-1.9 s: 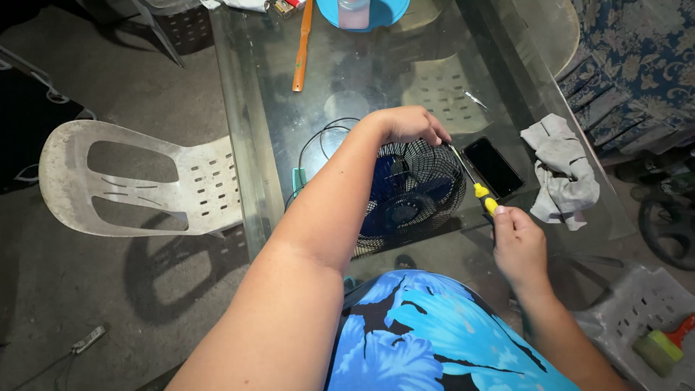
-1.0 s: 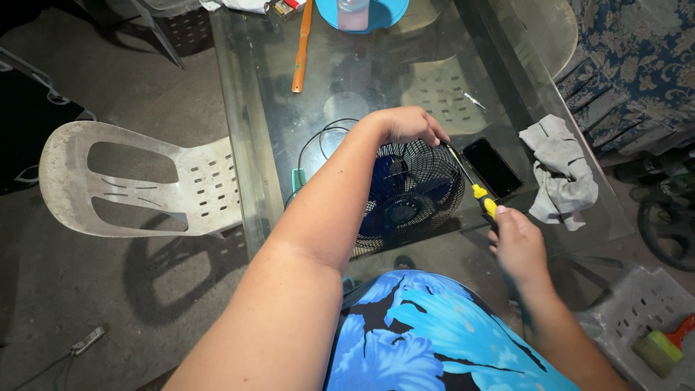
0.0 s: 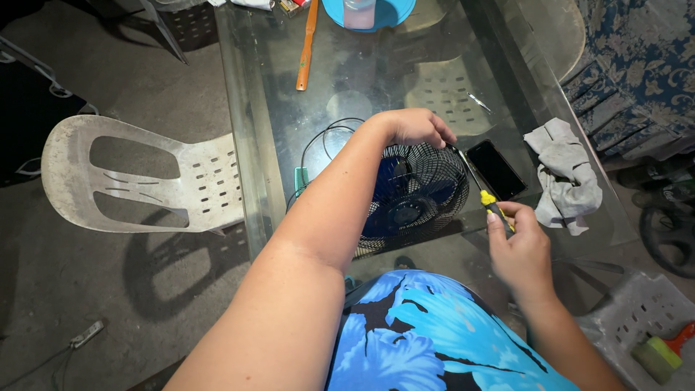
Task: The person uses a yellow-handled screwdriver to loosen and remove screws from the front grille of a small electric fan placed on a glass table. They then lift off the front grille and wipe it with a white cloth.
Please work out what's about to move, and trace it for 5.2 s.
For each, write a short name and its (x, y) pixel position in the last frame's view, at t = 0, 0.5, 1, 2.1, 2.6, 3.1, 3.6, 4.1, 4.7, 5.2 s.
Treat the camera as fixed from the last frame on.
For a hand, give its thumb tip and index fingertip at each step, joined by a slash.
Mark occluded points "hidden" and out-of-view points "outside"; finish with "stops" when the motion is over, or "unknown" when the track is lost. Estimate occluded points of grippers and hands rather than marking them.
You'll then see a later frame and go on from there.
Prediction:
yellow-handled screwdriver: (485, 195) (482, 196) (481, 193) (489, 187) (487, 189) (486, 189) (455, 205) (478, 203) (479, 198) (486, 186)
left hand: (441, 148)/(455, 141) (440, 149)/(454, 144) (440, 148)/(453, 143) (453, 155)/(463, 157) (461, 160)/(468, 160) (460, 158)/(467, 159) (461, 159)/(464, 158) (453, 141)/(449, 140) (453, 142)/(451, 141) (460, 162)/(466, 165)
right hand: (491, 214)/(502, 206) (488, 212)/(496, 205) (483, 206)/(492, 193) (492, 202)/(502, 184) (493, 212)/(510, 201) (491, 224)/(489, 204) (465, 224)/(453, 225) (488, 229)/(483, 226) (491, 220)/(484, 217) (484, 210)/(492, 190)

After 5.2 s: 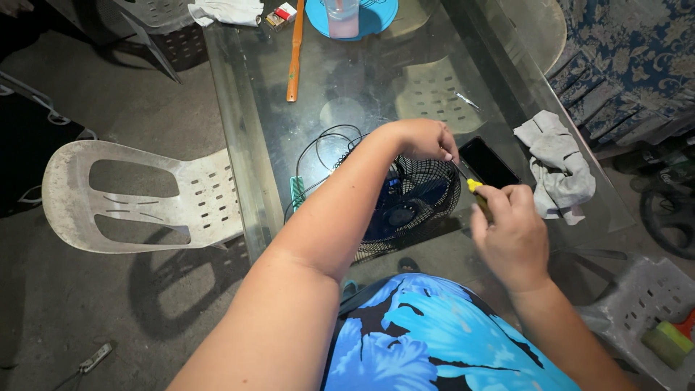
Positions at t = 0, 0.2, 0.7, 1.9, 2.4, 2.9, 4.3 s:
yellow-handled screwdriver: (475, 186) (476, 186) (483, 187) (481, 186) (481, 186) (484, 187) (547, 211)
left hand: (450, 161)/(456, 164) (452, 160)/(456, 158) (451, 159)/(457, 157) (449, 163)/(457, 163) (449, 163)/(454, 161) (449, 162)/(454, 160) (433, 142)/(434, 140)
right hand: (474, 209)/(481, 190) (487, 203)/(500, 192) (499, 197)/(510, 198) (496, 218)/(485, 199) (497, 222)/(490, 203) (491, 224)/(513, 190) (567, 173)/(574, 169)

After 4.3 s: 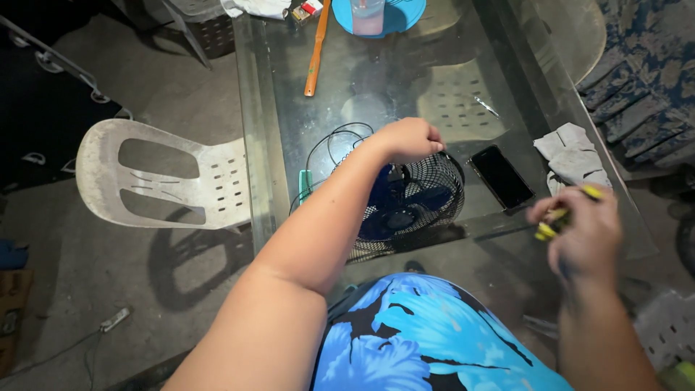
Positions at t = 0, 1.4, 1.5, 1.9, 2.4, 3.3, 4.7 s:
yellow-handled screwdriver: (545, 230) (516, 188) (519, 190) (475, 216) (464, 209) (466, 208) (456, 194)
left hand: (436, 150)/(438, 148) (436, 158)/(439, 159) (435, 158)/(438, 159) (432, 152)/(437, 152) (433, 149)/(438, 150) (435, 151)/(441, 152) (440, 152)/(455, 151)
right hand: (569, 192)/(577, 189) (526, 169)/(537, 173) (541, 182)/(543, 182) (482, 236)/(481, 218) (474, 224)/(462, 210) (478, 224)/(469, 213) (456, 207)/(463, 189)

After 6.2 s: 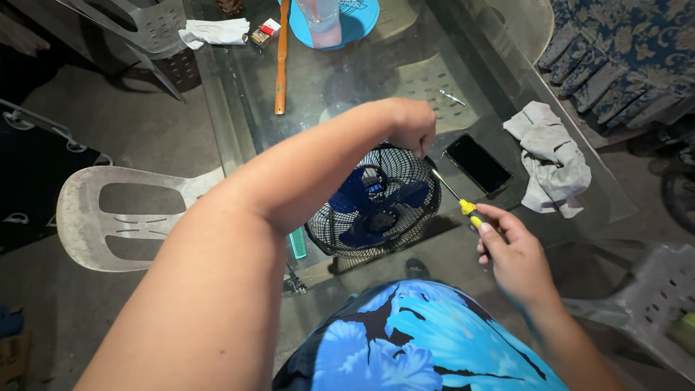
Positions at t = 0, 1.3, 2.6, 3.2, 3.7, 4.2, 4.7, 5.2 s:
yellow-handled screwdriver: (466, 206) (455, 196) (462, 199) (498, 200) (452, 190) (452, 181) (505, 201) (455, 226)
small black electric fan with blue blades: (374, 198) (386, 202) (383, 205) (378, 201) (374, 207) (374, 209) (357, 196) (363, 184)
left hand: (416, 157)/(423, 155) (415, 147)/(419, 144) (414, 152)/(424, 156) (412, 148)/(422, 150) (398, 149)/(411, 151) (406, 158)/(414, 155) (404, 160)/(395, 152) (409, 186)/(395, 143)
right hand: (482, 225)/(476, 207) (465, 214)/(464, 197) (479, 212)/(484, 199) (522, 217)/(525, 203) (464, 202)/(471, 190) (464, 195)/(472, 184) (524, 208)/(521, 202) (472, 232)/(467, 224)

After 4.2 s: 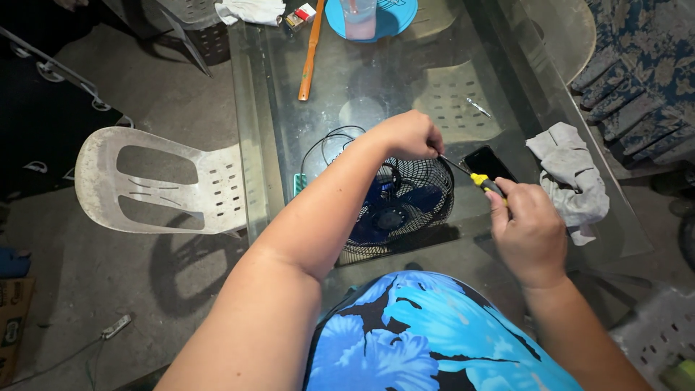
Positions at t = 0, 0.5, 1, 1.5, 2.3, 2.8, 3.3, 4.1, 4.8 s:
yellow-handled screwdriver: (479, 179) (522, 211) (466, 231) (472, 228) (420, 202) (399, 220) stops
small black electric fan with blue blades: (393, 200) (379, 185) (387, 173) (405, 170) (403, 174) (404, 179) (409, 185) stops
left hand: (432, 154)/(440, 153) (431, 155)/(422, 147) (433, 181)/(424, 137) (453, 169)/(444, 124) (384, 204)/(368, 146) (366, 207)/(353, 171) (378, 212)/(366, 170) (377, 209)/(366, 170) (378, 207)/(365, 166)
right hand: (489, 194)/(498, 184) (540, 220)/(538, 214) (482, 239)/(478, 230) (485, 236)/(481, 226) (423, 221)/(431, 207) (408, 239)/(415, 225) (406, 233)/(407, 223) stops

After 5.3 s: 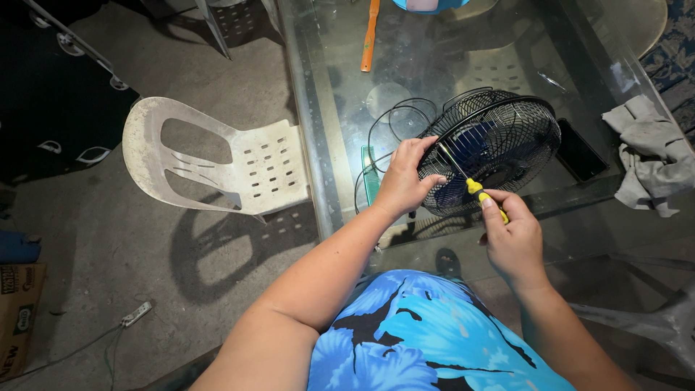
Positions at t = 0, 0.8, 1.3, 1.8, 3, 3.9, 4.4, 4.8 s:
yellow-handled screwdriver: (474, 186) (474, 185) (471, 176) (471, 177) hidden (474, 162) (463, 164) (467, 162)
left hand: (445, 180)/(433, 136) (445, 180)/(434, 135) (444, 176)/(434, 131) (445, 179)/(441, 127) (447, 180)/(444, 129) (451, 163)/(426, 127) stops
right hand: (485, 200)/(481, 195) (490, 195)/(477, 191) (485, 205)/(478, 191) (475, 189)/(470, 171) (454, 197)/(450, 187) (489, 174)/(481, 169) (472, 170)/(477, 164) (475, 178)/(484, 159)

